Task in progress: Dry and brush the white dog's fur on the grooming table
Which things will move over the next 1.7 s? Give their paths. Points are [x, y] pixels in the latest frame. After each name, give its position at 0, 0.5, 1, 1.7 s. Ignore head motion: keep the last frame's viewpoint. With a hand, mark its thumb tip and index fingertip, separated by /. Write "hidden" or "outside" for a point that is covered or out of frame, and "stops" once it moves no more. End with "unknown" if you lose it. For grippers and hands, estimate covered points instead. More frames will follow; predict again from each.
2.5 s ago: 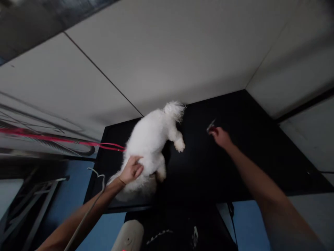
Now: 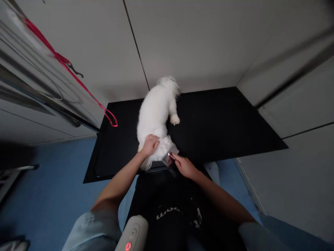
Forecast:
slicker brush: [171, 156] [181, 158] [188, 170] [191, 172]
left hand: [158, 141]/[159, 144] [163, 144]/[163, 137] [176, 132]/[171, 135] unknown
right hand: [177, 162]/[171, 153] [184, 166]/[179, 158] [191, 178]/[188, 167] [195, 181]/[191, 170]

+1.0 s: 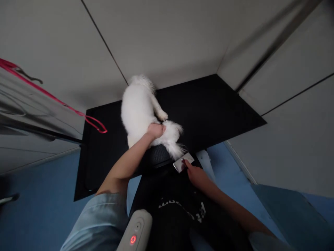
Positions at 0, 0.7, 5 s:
small white dog: [142, 115] hidden [150, 122]
slicker brush: [184, 163] [186, 164] [214, 155]
right hand: [187, 170]/[183, 160] [191, 172]/[187, 162] [214, 161]/[207, 155]

